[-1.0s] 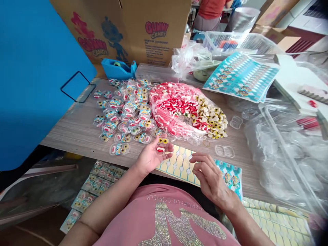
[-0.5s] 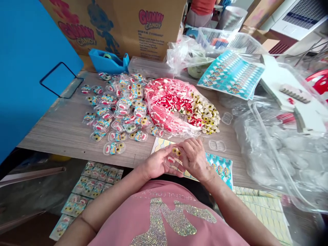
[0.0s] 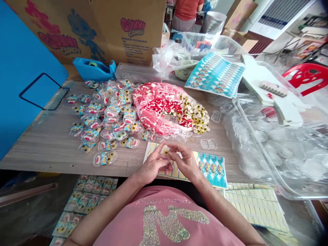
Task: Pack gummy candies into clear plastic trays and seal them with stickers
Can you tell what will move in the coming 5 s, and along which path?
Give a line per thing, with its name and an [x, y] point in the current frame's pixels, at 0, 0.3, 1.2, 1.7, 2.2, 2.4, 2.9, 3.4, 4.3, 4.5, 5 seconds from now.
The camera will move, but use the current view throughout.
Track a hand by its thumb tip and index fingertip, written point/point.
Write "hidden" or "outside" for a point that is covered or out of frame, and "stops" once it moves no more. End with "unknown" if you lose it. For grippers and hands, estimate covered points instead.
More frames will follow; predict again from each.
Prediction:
clear tray filled with eye and mouth gummies: [165, 154] [170, 153] [173, 159] [166, 154] [169, 152] [182, 152] [189, 148] stops
left hand: [170, 161]/[168, 143] [173, 156]/[175, 143] [176, 156]/[179, 147] [168, 150]/[171, 145] [173, 153]/[168, 141] [187, 153]/[181, 141] [195, 148]/[186, 138] [195, 148]/[186, 138] [194, 151]/[185, 139] stops
right hand: [170, 153]/[167, 148] [176, 151]/[173, 144] [177, 149]/[176, 143] [168, 155]/[168, 147] [194, 155]/[192, 151] [203, 155]/[198, 152] [203, 155]/[200, 155] [203, 156]/[200, 153] [201, 155]/[196, 150] [199, 155]/[193, 151] [201, 156]/[194, 154]

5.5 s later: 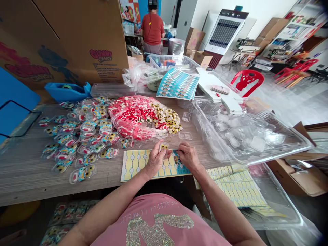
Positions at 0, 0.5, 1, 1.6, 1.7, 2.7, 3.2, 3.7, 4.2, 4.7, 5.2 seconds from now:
clear tray filled with eye and mouth gummies: [164, 149] [164, 150] [164, 149] [165, 149] [164, 149] [164, 148] [164, 149] [172, 152] [168, 153] [170, 154] [149, 146]
blue cartoon sticker: [177, 161] [177, 161] [177, 161] [177, 161] [177, 161] [176, 159] [178, 160] [181, 161] [179, 162] [242, 157] [165, 113]
left hand: [168, 149]/[163, 140] [168, 149]/[163, 140] [167, 148]/[163, 141] [167, 148]/[163, 141] [167, 149]/[163, 142] [167, 148]/[163, 141] [167, 148]/[163, 140] [176, 153]/[172, 143] [172, 153]/[169, 143] [173, 154]/[169, 143] [152, 151]/[151, 137]
right hand: [179, 150]/[176, 153] [181, 160]/[174, 154] [178, 151]/[173, 148] [176, 151]/[173, 150] [176, 150]/[174, 151] [177, 152]/[175, 152] [183, 155]/[181, 157] [186, 161]/[185, 155] [180, 160]/[179, 163] [227, 154]/[230, 158] [154, 142]/[168, 118]

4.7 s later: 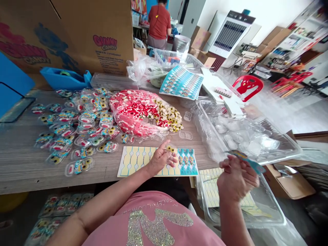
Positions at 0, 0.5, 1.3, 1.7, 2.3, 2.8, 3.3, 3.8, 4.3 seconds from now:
clear tray filled with eye and mouth gummies: [171, 152] [152, 142] [139, 135] [134, 137] [133, 142] [131, 144] [131, 145] [130, 146] [130, 148]
blue cartoon sticker: [245, 159] [173, 110] [161, 106] [164, 111] [132, 141] [130, 145] [130, 147] [129, 148] [129, 151]
left hand: [174, 152]/[170, 140] [155, 147]/[154, 133] [137, 136]/[140, 136] [132, 137]/[135, 138] [133, 139]/[137, 140] [131, 140]/[135, 144] [131, 142]/[133, 146] [131, 143]/[133, 146] [131, 147]/[134, 149]
right hand: [230, 155]/[232, 160] [158, 138]/[173, 115] [146, 131]/[162, 109] [161, 120]/[166, 117] [135, 142]/[135, 144] [135, 143]/[137, 146] [135, 145]/[137, 147] [135, 145]/[135, 146] [136, 145]/[129, 145]

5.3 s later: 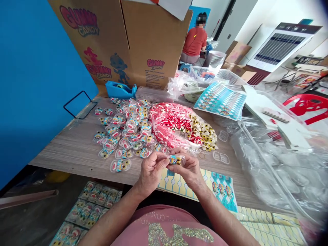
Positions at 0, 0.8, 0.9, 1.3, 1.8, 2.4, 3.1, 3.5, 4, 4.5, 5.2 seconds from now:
clear tray filled with eye and mouth gummies: [175, 160] [160, 145] [162, 147] [163, 155] [166, 149] [138, 104] hidden hidden hidden hidden hidden
blue cartoon sticker: [174, 160] [160, 147] [162, 149] [163, 157] [166, 151] [137, 105] hidden hidden hidden hidden hidden
clear two-compartment plastic tray: [221, 158] [221, 158] [221, 158] [221, 158] [221, 158] [224, 154] [186, 155] [171, 156] [173, 155] [178, 156] [172, 157]
left hand: [168, 159]/[168, 160] [163, 149]/[158, 147] [165, 151]/[160, 148] [165, 158]/[165, 154] [169, 153]/[162, 152] [139, 104]/[138, 100] [178, 147]/[180, 145] [171, 143]/[174, 146] [171, 142]/[177, 144] [178, 143]/[181, 146] [171, 142]/[178, 146]
right hand: [168, 166]/[170, 163] [170, 154]/[167, 151] [169, 153]/[165, 151] [167, 159]/[167, 166] [165, 150]/[166, 158] [226, 145]/[220, 147] [197, 158]/[193, 160] [189, 136]/[188, 138] [191, 138]/[190, 141] [188, 131]/[186, 132] [184, 136]/[181, 140]

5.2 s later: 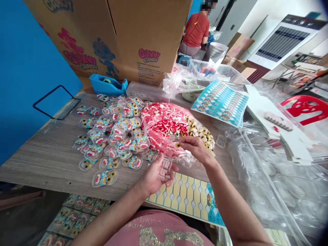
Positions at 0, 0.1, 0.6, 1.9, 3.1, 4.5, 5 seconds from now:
clear two-compartment plastic tray: [165, 169] [166, 169] [164, 172] [167, 169] [158, 171] [170, 173] [166, 174]
yellow eye gummy: [177, 144] [170, 158] [170, 160] [169, 164] [161, 165] [173, 167] [170, 166]
left hand: [164, 153]/[172, 157] [163, 152]/[174, 160] [164, 157]/[166, 160] [169, 159]/[170, 160] [157, 159]/[162, 161] [167, 159]/[172, 167] [165, 158]/[173, 165]
right hand: [179, 145]/[176, 149] [173, 155]/[169, 159] [170, 161]/[170, 162] [179, 143]/[176, 143] [179, 145]/[178, 148] [169, 185]/[162, 187] [169, 183]/[166, 182]

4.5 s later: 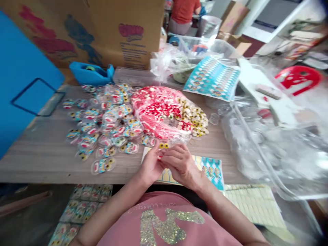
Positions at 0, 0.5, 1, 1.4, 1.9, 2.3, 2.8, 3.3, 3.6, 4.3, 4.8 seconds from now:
clear two-compartment plastic tray: [163, 150] [160, 152] [160, 150] [160, 152] [153, 150] [155, 151] [157, 151] [155, 151] [157, 151] [159, 154] [161, 151]
yellow eye gummy: [166, 146] [163, 146] [163, 145] [163, 148] [156, 145] [158, 146] [160, 146] [157, 146] [160, 146] [163, 149] [163, 148]
yellow eye gummy: [161, 146] [158, 146] [159, 145] [159, 147] [152, 145] [153, 145] [156, 146] [153, 146] [156, 146] [158, 149] [158, 148]
red and white mouth gummy: [160, 156] [158, 159] [158, 155] [158, 157] [151, 154] [154, 155] [156, 156] [154, 157] [156, 157] [157, 160] hidden
bunch of clear plastic lids: hidden hidden hidden hidden hidden [255, 142] [297, 123] [212, 136] [214, 139] [212, 144] [212, 144]
left hand: [160, 139]/[165, 146] [158, 139]/[166, 144] [156, 142]/[164, 143] [158, 144]/[166, 145] [152, 144]/[158, 142] [156, 143]/[158, 141] [158, 143]/[160, 142] [157, 143]/[160, 142] [159, 144]/[160, 143] [161, 145]/[164, 145] [173, 153]/[166, 145]
right hand: [163, 161]/[156, 164] [163, 160]/[161, 159] [161, 161]/[157, 152] [224, 161]/[218, 162] [268, 159]/[272, 139] [248, 152]/[238, 144] [278, 132]/[284, 118] [224, 137]/[223, 125] [222, 147]/[217, 140] [215, 128]/[211, 129] [172, 155]/[171, 158]

